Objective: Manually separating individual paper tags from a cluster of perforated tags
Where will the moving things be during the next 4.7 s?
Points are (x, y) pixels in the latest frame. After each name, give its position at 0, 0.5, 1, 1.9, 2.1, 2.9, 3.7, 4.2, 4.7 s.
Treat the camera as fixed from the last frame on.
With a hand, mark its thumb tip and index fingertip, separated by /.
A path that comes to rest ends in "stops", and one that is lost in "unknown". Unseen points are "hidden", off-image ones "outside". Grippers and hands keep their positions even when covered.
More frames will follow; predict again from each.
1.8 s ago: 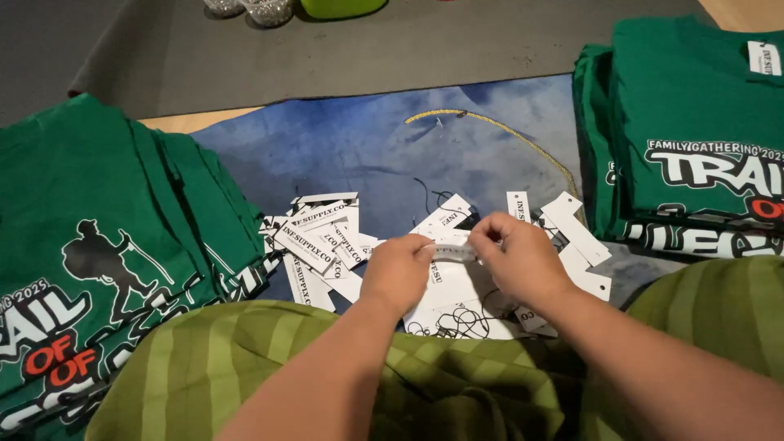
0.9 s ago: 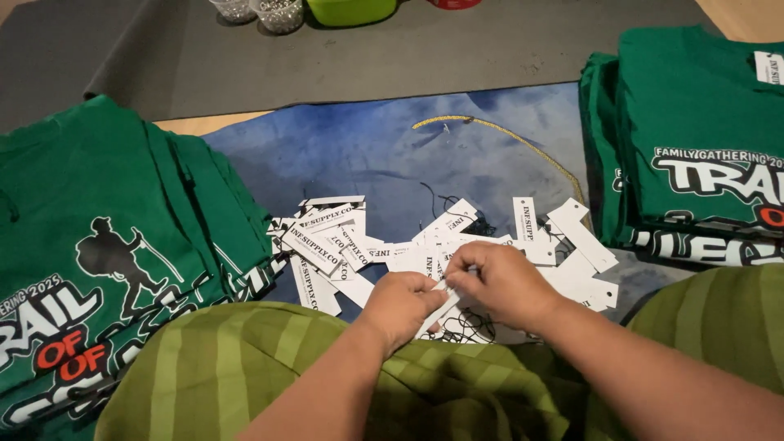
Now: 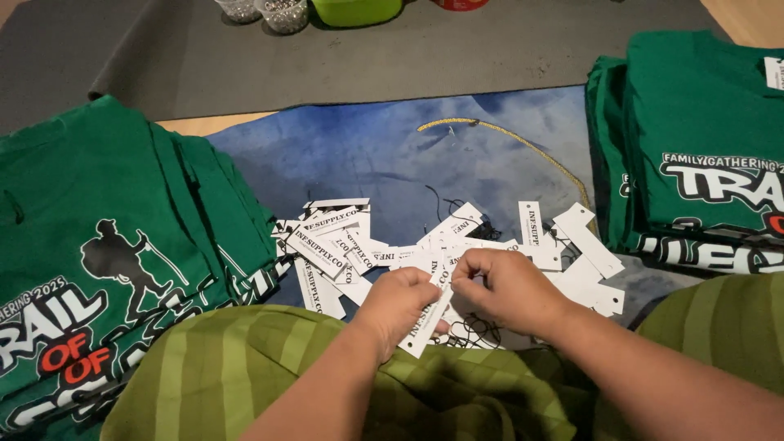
white printed paper tag with black string: (425, 322) (420, 330) (456, 275) (442, 282) (444, 279) (438, 288) (408, 261) (418, 305) (419, 310)
left hand: (438, 294)/(442, 292) (438, 293)/(440, 291) (440, 298)/(433, 295) (438, 294)/(439, 278) (435, 296)/(439, 283) (431, 282)/(436, 281) (392, 255)/(396, 259) (421, 274)/(422, 262) (429, 263)/(433, 271)
right hand: (460, 284)/(463, 289) (452, 286)/(460, 297) (480, 265)/(487, 271) (448, 288)/(456, 305) (449, 288)/(460, 299) (452, 279)/(455, 279) (437, 289)/(446, 313) (447, 276)/(447, 280) (440, 286)/(438, 291)

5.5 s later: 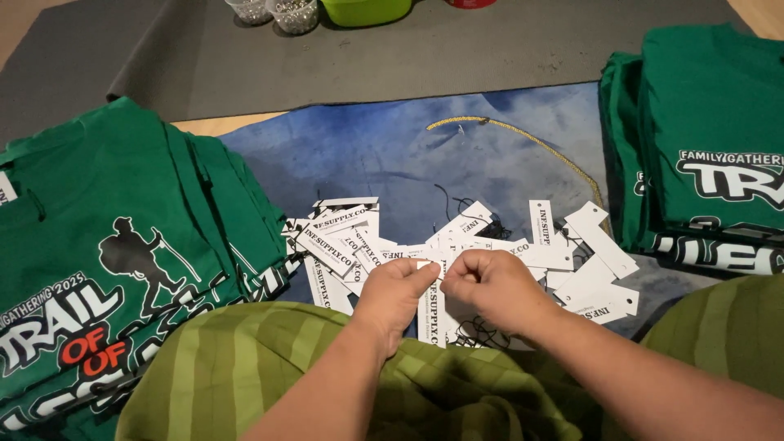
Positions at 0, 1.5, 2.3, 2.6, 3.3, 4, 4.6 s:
white printed paper tag with black string: (431, 309) (451, 309) (463, 319) (470, 314) (446, 318) stops
left hand: (429, 273)/(425, 275) (439, 266)/(440, 271) (434, 288)/(438, 287) (435, 285)/(442, 283) (440, 275)/(421, 297) (443, 279)/(430, 288) (435, 271)/(445, 283)

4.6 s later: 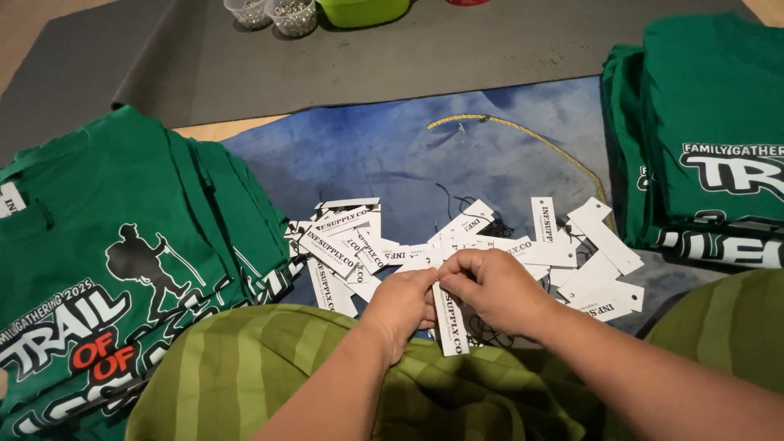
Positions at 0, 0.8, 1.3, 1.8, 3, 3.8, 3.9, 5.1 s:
white printed paper tag with black string: (450, 317) (459, 316) (453, 312) (452, 299) (450, 312) (441, 319) (441, 320) (460, 279)
left hand: (438, 270)/(448, 282) (437, 265)/(441, 275) (437, 268)/(439, 269) (445, 286)/(445, 280) (437, 278)/(440, 279) (439, 279)/(440, 283) (439, 277)/(444, 279) (451, 292)/(455, 293)
right hand: (449, 284)/(443, 292) (456, 279)/(450, 280) (459, 274)/(458, 275) (455, 277)/(451, 278) (442, 292)/(448, 287) (451, 279)/(457, 291) (451, 276)/(458, 290) (478, 241)/(474, 250)

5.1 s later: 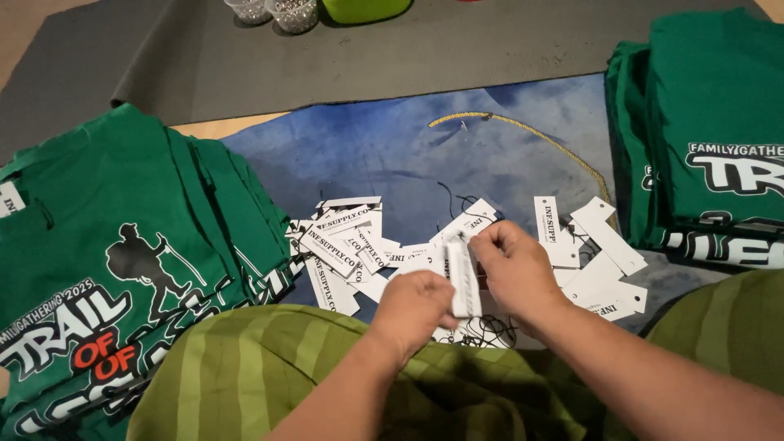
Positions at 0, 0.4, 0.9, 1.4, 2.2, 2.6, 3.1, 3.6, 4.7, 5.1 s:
white printed paper tag with black string: (462, 278) (323, 228) stops
white printed paper tag: hidden hidden (476, 214) (470, 185) (447, 245) (495, 214) stops
white printed paper tag: hidden hidden hidden hidden (423, 260) (426, 283) (469, 315) (467, 318) (458, 317) (461, 312)
thin black string: hidden hidden hidden hidden hidden hidden (485, 273) (488, 257) (439, 273) (440, 264)
left hand: (453, 291)/(457, 292) (363, 256)/(347, 249) (443, 285)/(439, 274) (445, 263)/(421, 252) (391, 247)/(401, 248) (409, 247)/(405, 249) (468, 288)/(468, 284) (460, 288)/(463, 284) (440, 273)/(448, 274) (439, 273)/(448, 267)
right hand: (480, 240)/(476, 249) (503, 256)/(501, 224) (512, 231)/(510, 224) (508, 210)/(502, 202) (476, 252)/(470, 243) (520, 265)/(514, 258) (488, 304)/(496, 306) (517, 230)/(521, 241) (444, 271)/(450, 276) (452, 268)/(452, 270)

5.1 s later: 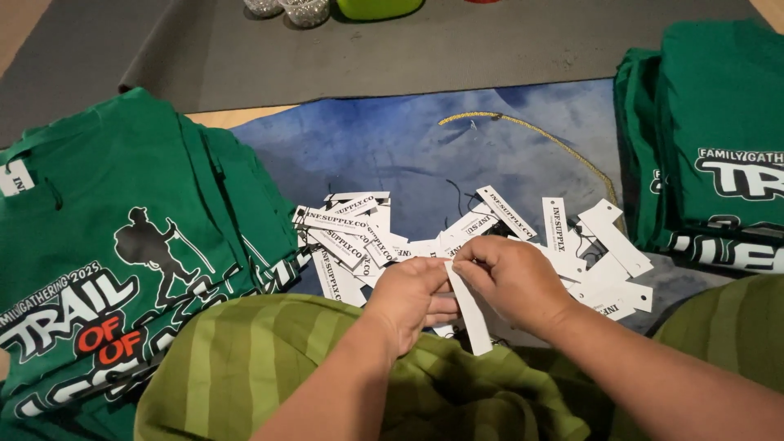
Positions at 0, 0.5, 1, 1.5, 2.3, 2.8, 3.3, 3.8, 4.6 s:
white printed paper tag: (468, 309) (471, 315) (460, 310) (420, 284) (435, 296) (433, 303) (439, 300) (453, 307) (447, 305)
thin black string: (448, 261) (448, 271) (460, 268) (475, 251) (446, 254) (449, 267) (452, 263) (450, 266) (448, 271)
left hand: (447, 269)/(455, 264) (434, 267)/(447, 266) (462, 300)/(485, 279) (421, 251)/(425, 247) (441, 261)/(447, 260) (446, 261)/(449, 270) (451, 258)/(452, 264) (459, 248)/(467, 269) (447, 259)/(454, 269)
right hand: (460, 264)/(460, 266) (460, 278)/(458, 284) (460, 261)/(469, 278) (540, 250)/(539, 251) (452, 262)/(451, 263) (456, 276)/(451, 277) (457, 264)/(453, 266) (452, 278)/(447, 277) (457, 267)/(450, 271)

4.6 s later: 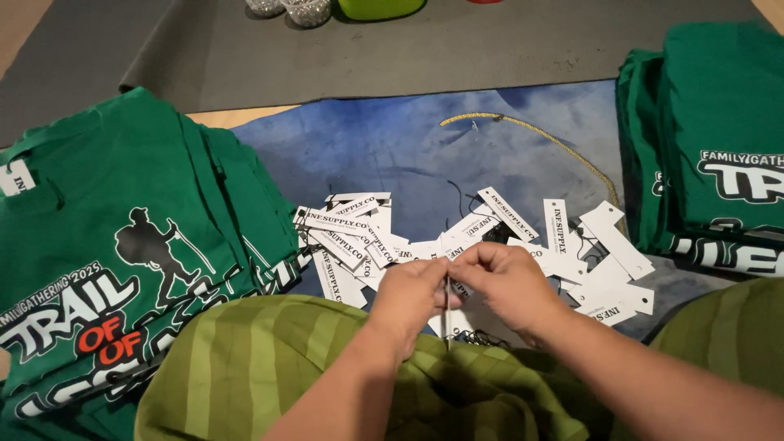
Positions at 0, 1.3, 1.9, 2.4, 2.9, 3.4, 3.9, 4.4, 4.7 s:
white printed paper tag: (447, 306) (458, 313) (466, 304) (463, 320) (468, 320) (473, 316) (442, 314) (439, 321) (443, 325)
left hand: (447, 260)/(454, 270) (451, 262)/(459, 273) (446, 265)/(445, 269) (450, 267)/(458, 280) (458, 279)/(456, 284) (448, 251)/(454, 271) (448, 263)/(457, 277) (462, 283)/(465, 288) (440, 271)/(446, 277)
right hand: (457, 268)/(450, 272) (463, 279)/(459, 281) (459, 278)/(456, 281) (445, 292)/(446, 293) (465, 281)/(468, 285) (452, 288)/(449, 294) (463, 276)/(467, 283) (447, 277)/(447, 288) (448, 289)/(447, 277)

